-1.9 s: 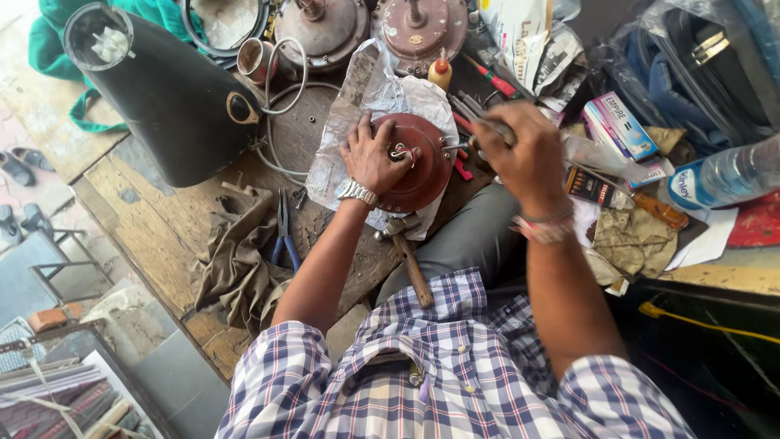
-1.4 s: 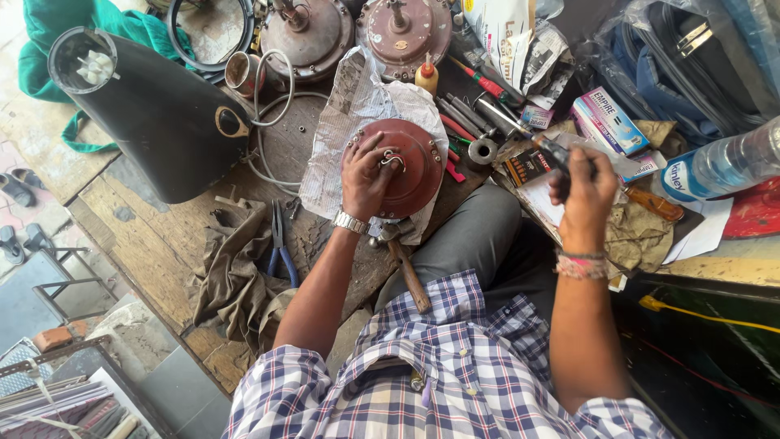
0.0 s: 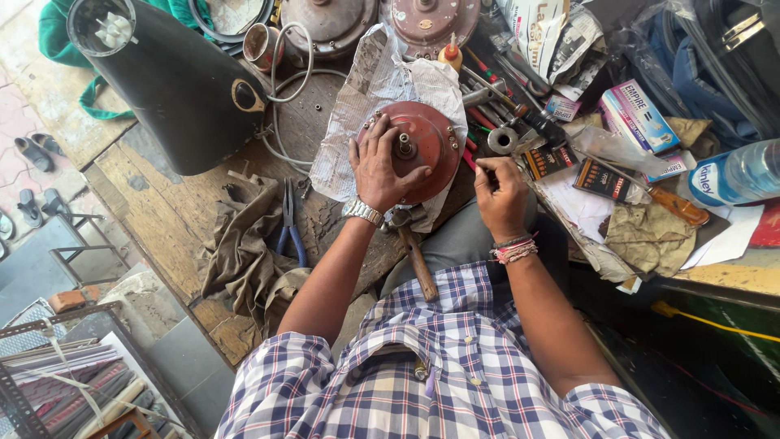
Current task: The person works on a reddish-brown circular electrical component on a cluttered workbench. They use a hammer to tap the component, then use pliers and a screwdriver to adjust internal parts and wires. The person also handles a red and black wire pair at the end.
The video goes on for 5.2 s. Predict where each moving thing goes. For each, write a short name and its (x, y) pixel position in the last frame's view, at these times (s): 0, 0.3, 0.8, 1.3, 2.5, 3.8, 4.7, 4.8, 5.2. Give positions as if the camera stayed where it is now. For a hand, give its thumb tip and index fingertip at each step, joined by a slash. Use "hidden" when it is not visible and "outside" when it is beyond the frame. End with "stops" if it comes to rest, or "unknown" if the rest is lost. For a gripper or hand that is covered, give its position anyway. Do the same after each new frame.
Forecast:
reddish-brown round fan motor: (412, 151) (412, 152) (412, 151) (412, 152) (402, 145) (388, 141) (410, 155) stops
wooden-handled hammer: (417, 256) (417, 256) (417, 256) (411, 240) (499, 169) (455, 217) (403, 260) stops
thin red and white motor wires: (389, 144) (389, 144) (389, 144) (389, 144) (389, 144) (389, 144) (389, 144) (420, 139) (406, 145)
left hand: (428, 173)/(398, 129) (428, 174)/(396, 130) (428, 175)/(398, 130) (425, 140)/(392, 98) (445, 171)/(431, 120) (404, 130)/(400, 105) (424, 188)/(382, 122) (424, 191)/(381, 125) (425, 192)/(385, 129)
right hand: (478, 168)/(479, 162) (478, 168)/(479, 163) (464, 175)/(467, 171) (412, 262)/(417, 239) (471, 183)/(474, 167) (448, 238)/(457, 203) (425, 170)/(431, 142) (409, 158)/(407, 126) (395, 156)/(403, 138)

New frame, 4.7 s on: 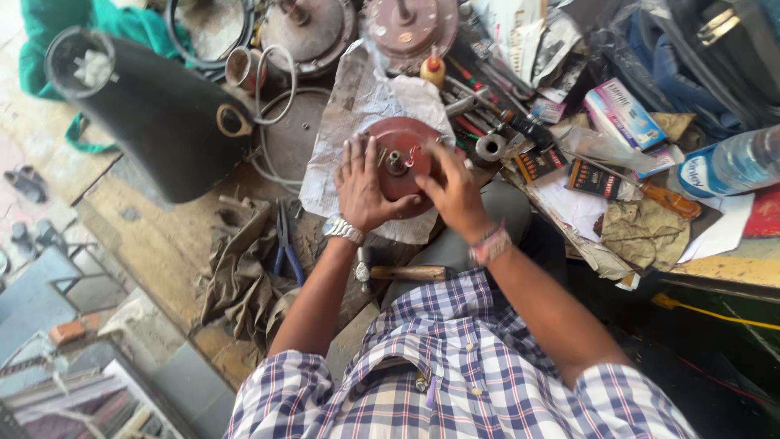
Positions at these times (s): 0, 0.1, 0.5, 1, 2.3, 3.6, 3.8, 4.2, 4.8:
hollow metal cylinder: (490, 149) (490, 149) (490, 149) (490, 149) (492, 148) (416, 129) (452, 139) (456, 153) (440, 144)
thin red and white motor wires: (411, 156) (406, 159) (394, 161) stops
right hand: (415, 181)/(419, 153) (398, 170)/(395, 139) (385, 169)/(391, 151) (423, 185)/(438, 154) (477, 153)/(507, 123) (404, 145)/(414, 107) (434, 155)/(455, 116) (442, 168)/(461, 132) (430, 161)/(447, 128)

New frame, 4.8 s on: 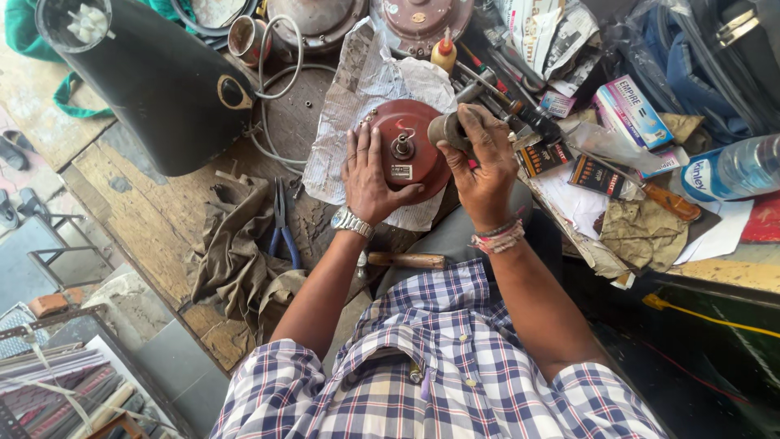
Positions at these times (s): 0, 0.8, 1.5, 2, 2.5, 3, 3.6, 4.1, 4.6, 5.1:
hollow metal cylinder: (448, 129) (482, 139) (491, 139) stops
thin red and white motor wires: (406, 134) (406, 134) (406, 134) (406, 134) (406, 134) (406, 134) (404, 149) (410, 152) (409, 158) (397, 165)
left hand: (419, 191)/(373, 128) (416, 191)/(372, 128) (401, 154)/(400, 130) (416, 136)/(384, 145) (369, 143)/(359, 165) (408, 163)/(390, 114) (406, 150)/(395, 130) (407, 150)/(399, 135) (400, 153)/(393, 130) (410, 178)/(403, 176)
right hand: (436, 146)/(456, 113) (462, 150)/(485, 120) (467, 173)/(470, 156) (468, 171)/(470, 157) (465, 173)/(465, 168) stops

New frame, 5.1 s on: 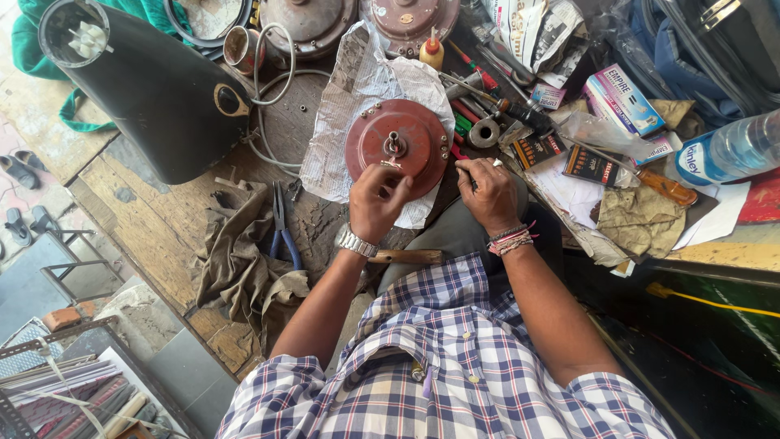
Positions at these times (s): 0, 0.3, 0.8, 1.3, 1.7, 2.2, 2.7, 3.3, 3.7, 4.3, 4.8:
thin red and white motor wires: (391, 163) (382, 154) (392, 147) (392, 147) (395, 152) (396, 166) (412, 161) (425, 151) stops
left hand: (406, 176)/(399, 175) (383, 159)/(385, 168) (362, 185)/(368, 197) (386, 147)/(382, 136) (390, 147)/(388, 149) (396, 179)/(399, 178) (415, 164)/(416, 170) (422, 149)/(427, 157) (425, 151)/(431, 155) (427, 153)/(429, 157) (429, 160)/(429, 169)
right hand: (460, 169)/(460, 164) (460, 168)/(460, 164) (460, 169)/(460, 163) (460, 168)/(460, 162) (459, 169)/(459, 163) (458, 168)/(459, 162) (438, 176)/(436, 170) (447, 150)/(435, 165) (444, 154)/(439, 159) (439, 156)/(437, 157) (438, 159)/(437, 161)

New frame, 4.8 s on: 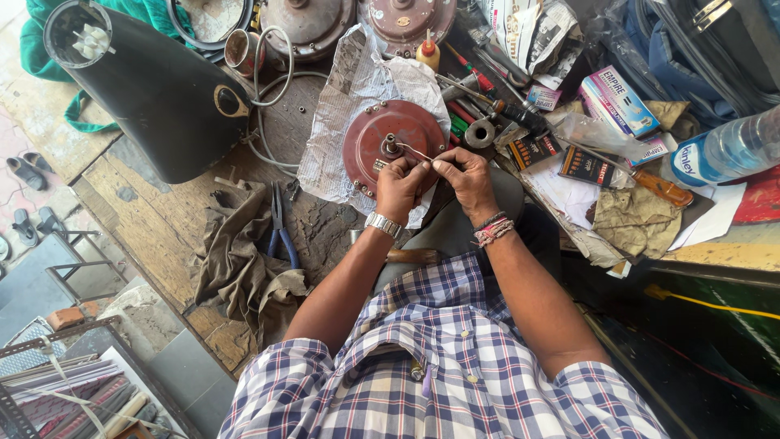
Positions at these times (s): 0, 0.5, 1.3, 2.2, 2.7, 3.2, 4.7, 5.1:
left hand: (426, 161)/(425, 169) (421, 163)/(422, 171) (424, 161)/(423, 168) (421, 155)/(418, 163) (425, 158)/(423, 165) (419, 162)/(421, 166) (412, 204)/(413, 215) (413, 199)/(413, 201)
right hand: (434, 160)/(433, 161) (442, 147)/(439, 156) (430, 165)/(430, 161) (431, 161)/(425, 165) (431, 162)/(428, 162) (440, 148)/(436, 156) (482, 153)/(458, 177) (431, 152)/(426, 153)

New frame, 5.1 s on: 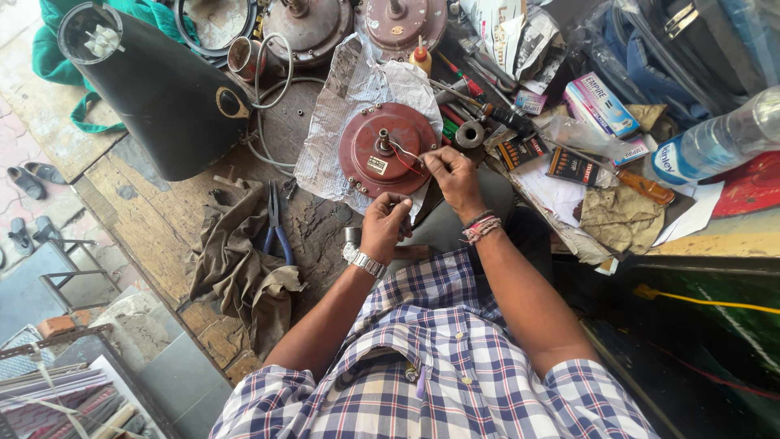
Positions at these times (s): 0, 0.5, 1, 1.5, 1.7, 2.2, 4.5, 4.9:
left hand: (407, 199)/(407, 202) (405, 150)/(407, 157) (412, 155)/(408, 165) (412, 156)/(408, 165) (412, 156)/(408, 165) (417, 160)/(418, 166) (437, 226)/(434, 221) (436, 235)/(434, 230)
right hand: (424, 153)/(420, 155) (418, 159)/(415, 158) (422, 158)/(422, 158) (426, 152)/(431, 155) (428, 151)/(434, 161) (454, 145)/(446, 162) unknown

